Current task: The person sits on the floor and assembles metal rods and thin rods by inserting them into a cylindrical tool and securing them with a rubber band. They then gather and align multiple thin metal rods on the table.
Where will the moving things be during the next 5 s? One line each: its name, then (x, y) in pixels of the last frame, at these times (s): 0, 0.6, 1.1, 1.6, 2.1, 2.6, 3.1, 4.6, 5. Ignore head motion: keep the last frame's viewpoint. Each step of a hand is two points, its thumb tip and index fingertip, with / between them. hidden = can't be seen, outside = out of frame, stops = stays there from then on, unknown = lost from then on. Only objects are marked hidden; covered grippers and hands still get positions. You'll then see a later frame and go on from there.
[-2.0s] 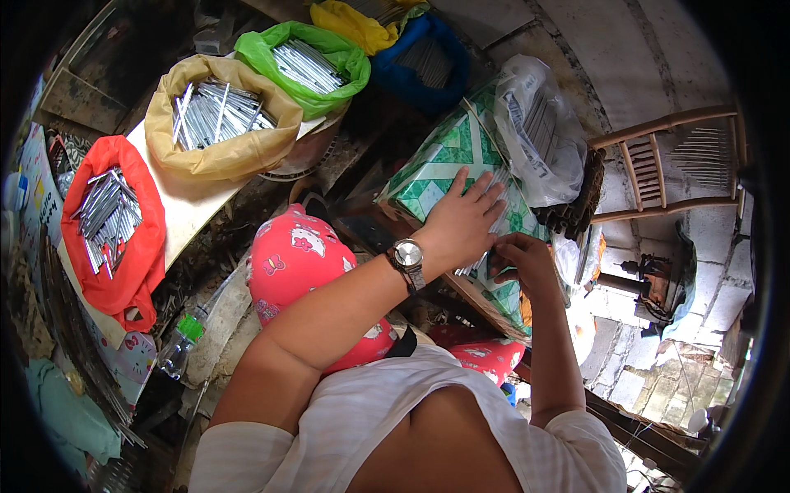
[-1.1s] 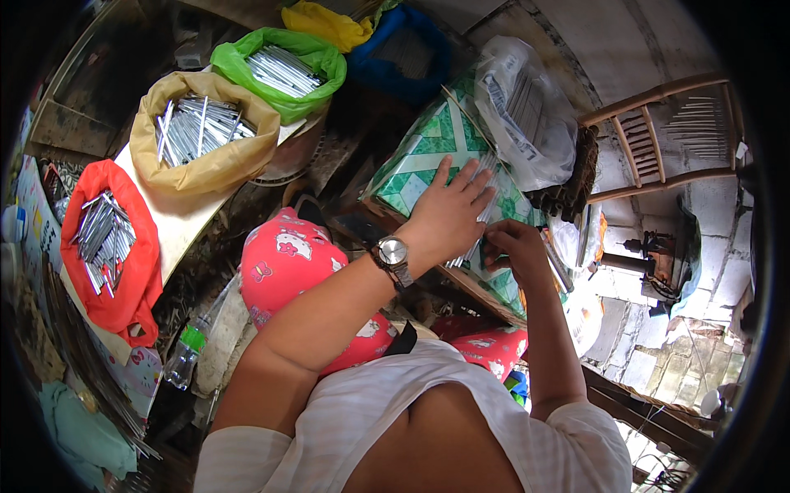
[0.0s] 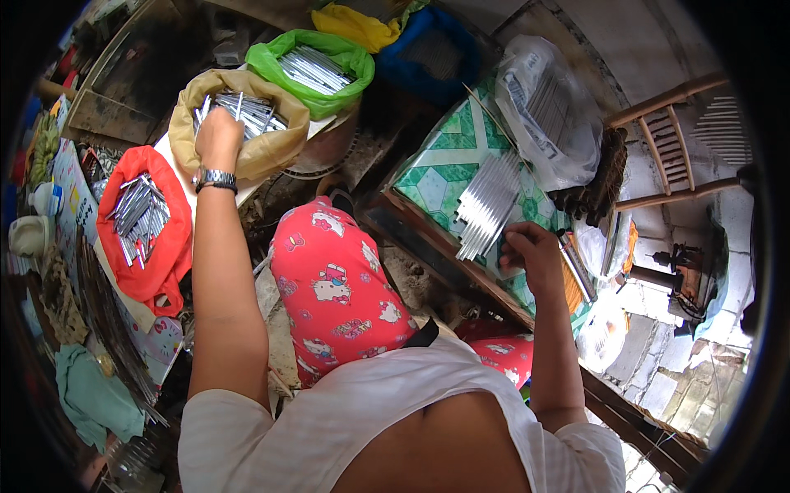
thin wooden stick: (491, 118) (491, 118) (491, 118) (491, 118) (491, 118) (491, 118) (491, 118) (501, 142) (504, 142)
left hand: (230, 117)/(227, 117) (483, 230)/(487, 220) (503, 239)/(505, 231) (129, 197)/(125, 196) (142, 208)/(141, 204) (143, 159)/(137, 151) (514, 235)/(516, 224) (484, 121)/(494, 124) (485, 122)/(496, 127)
right hand: (509, 233)/(505, 232) (538, 234)/(533, 228) (523, 247)/(518, 238) (520, 245)/(515, 235) (519, 245)/(512, 238) (522, 242)/(515, 236) (526, 252)/(522, 244) (472, 230)/(487, 194) (483, 225)/(500, 197)

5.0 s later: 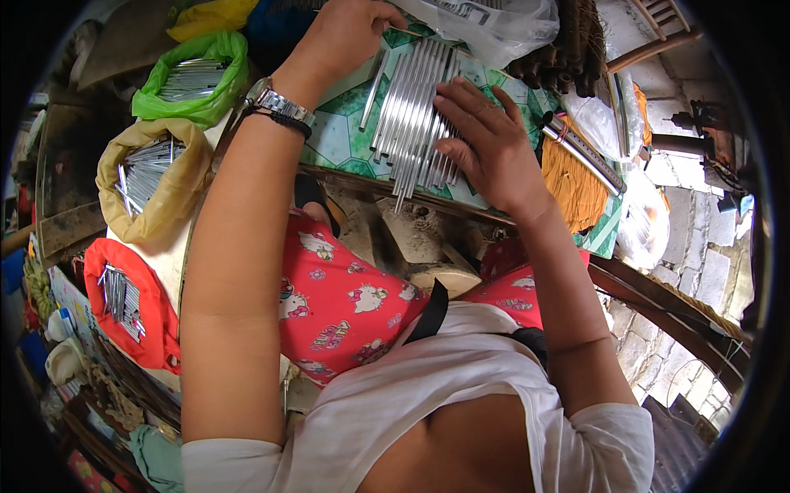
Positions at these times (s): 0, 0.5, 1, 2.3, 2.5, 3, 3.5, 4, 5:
short silver metal rod: hidden hidden hidden hidden hidden (461, 160) (461, 159) (461, 155) (468, 103)
right hand: (433, 148)/(441, 102) (414, 130)/(414, 85) (405, 122)/(401, 81) (461, 105)/(465, 70) (455, 178)/(459, 134) (460, 146)/(464, 108) (457, 127)/(456, 91) (469, 179)/(473, 138) (470, 138)/(478, 94)

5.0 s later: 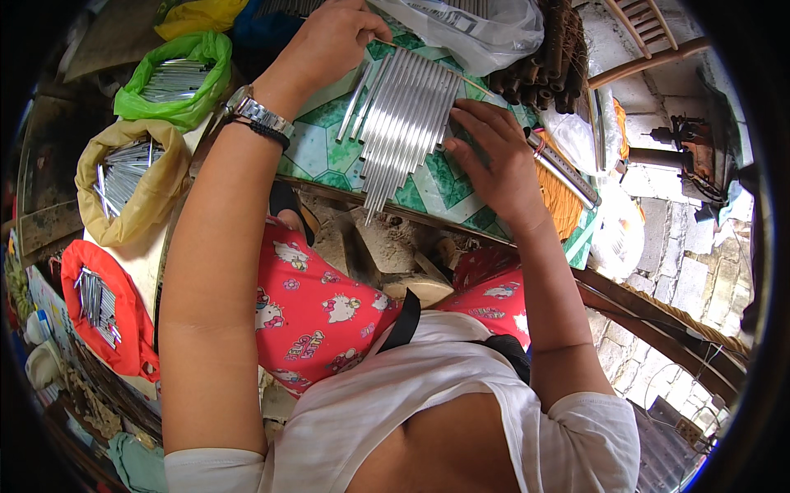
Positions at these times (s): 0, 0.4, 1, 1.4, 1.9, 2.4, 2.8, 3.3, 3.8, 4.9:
single silver metal rod: (353, 102) (353, 102) (353, 102) (353, 102) (356, 100) (365, 88) (372, 79) stops
right hand: (446, 152)/(457, 109) (443, 159)/(453, 110) (397, 175)/(410, 113) (359, 176)/(371, 108) (351, 173)/(353, 108) (368, 136)/(375, 81) (467, 124)/(472, 95) (463, 134)/(459, 107) (468, 119)/(469, 93) (458, 115)/(464, 94)

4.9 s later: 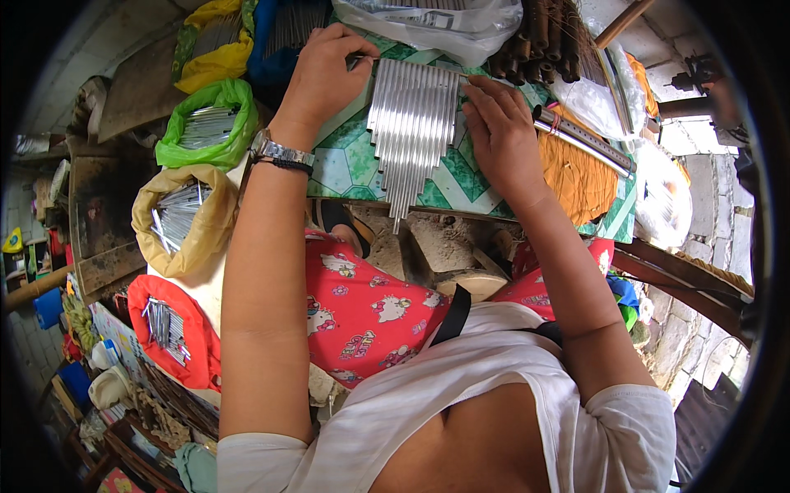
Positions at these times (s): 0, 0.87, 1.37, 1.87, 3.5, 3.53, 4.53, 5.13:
brown perforated tube with metal rod banded to it: (585, 141) (585, 141) (585, 141) (585, 141) (592, 146) (590, 144) (606, 151) (617, 155)
left hand: (369, 60)/(374, 53) (371, 61)/(382, 51) (366, 59)/(379, 50) (369, 61)/(380, 54) (529, 121)/(516, 114) (541, 122)/(524, 116) (562, 127)/(552, 121) (542, 163)/(539, 154)

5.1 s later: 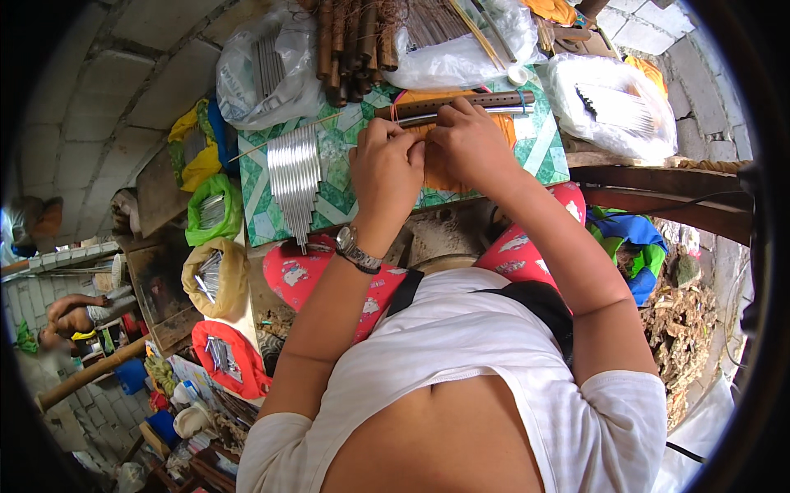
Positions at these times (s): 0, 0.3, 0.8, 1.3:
left hand: (419, 148)/(414, 142) (417, 150)/(413, 141) (416, 169)/(411, 161) (425, 92)/(416, 80)
right hand: (438, 147)/(440, 143) (435, 144)/(438, 140) (456, 180)/(458, 171) (456, 100)/(450, 87)

